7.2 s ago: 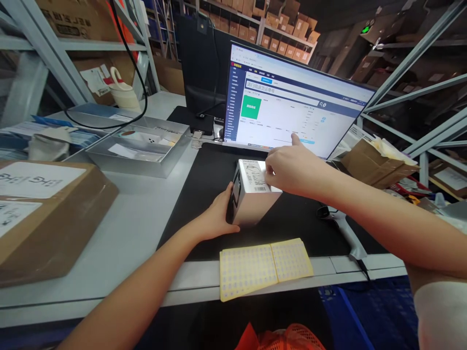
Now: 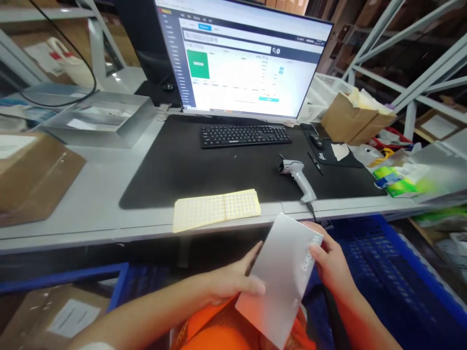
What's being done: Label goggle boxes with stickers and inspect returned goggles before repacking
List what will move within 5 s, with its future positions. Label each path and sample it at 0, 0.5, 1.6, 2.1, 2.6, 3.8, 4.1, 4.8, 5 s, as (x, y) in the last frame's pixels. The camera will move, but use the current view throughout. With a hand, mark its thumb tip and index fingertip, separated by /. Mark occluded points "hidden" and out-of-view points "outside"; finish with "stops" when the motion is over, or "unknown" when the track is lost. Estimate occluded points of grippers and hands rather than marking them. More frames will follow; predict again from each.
silver goggle box: (279, 277) hidden (209, 150) (200, 147) (188, 142) stops
yellow sticker sheets: (217, 209) (217, 209) (220, 221) (220, 221) (218, 214) stops
right hand: (311, 247)/(303, 229) (258, 193)/(256, 198) stops

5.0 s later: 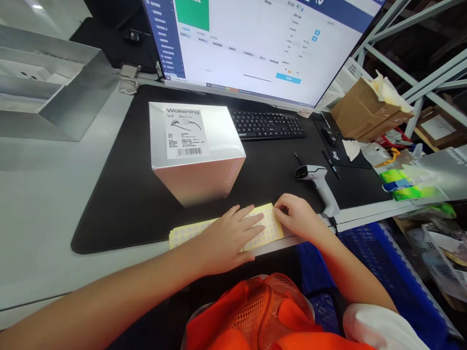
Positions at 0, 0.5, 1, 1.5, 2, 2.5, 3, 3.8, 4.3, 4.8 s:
right hand: (276, 208)/(276, 214) (276, 209)/(277, 214) (276, 209)/(277, 214) (276, 210)/(276, 216) (279, 210)/(277, 214) (277, 210)/(276, 216) (276, 208)/(276, 214) (286, 198)/(285, 204) (235, 112)/(235, 124) (222, 146)/(219, 146)

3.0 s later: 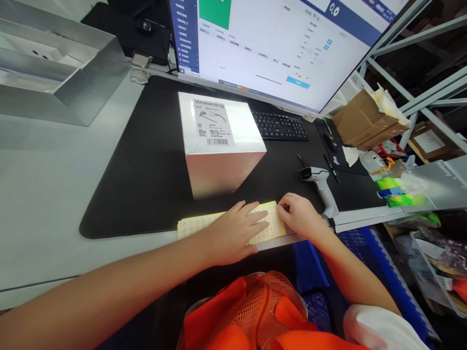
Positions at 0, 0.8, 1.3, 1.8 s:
right hand: (280, 206)/(279, 212) (291, 196)/(290, 202) (261, 108)/(260, 120) (247, 139)/(241, 139)

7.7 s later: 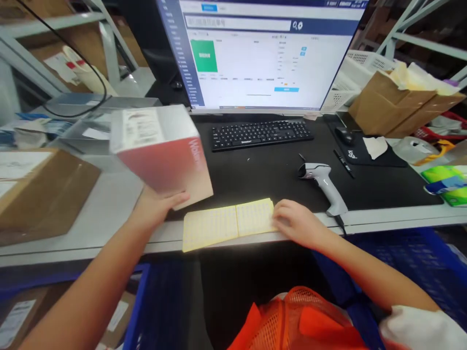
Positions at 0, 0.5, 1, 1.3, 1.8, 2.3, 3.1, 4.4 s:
silver goggle box: (162, 156) (202, 149) (197, 145) stops
left hand: (191, 193)/(179, 177) (214, 189)/(207, 175) (237, 248)/(246, 240) (262, 237)/(266, 228) (261, 236)/(265, 228) stops
right hand: (274, 221)/(272, 224) (275, 223)/(271, 227) (274, 227)/(272, 228) (275, 227)/(270, 228) (273, 231)/(271, 230) (270, 230)/(269, 226) (270, 229)/(270, 227) (273, 226)/(272, 234)

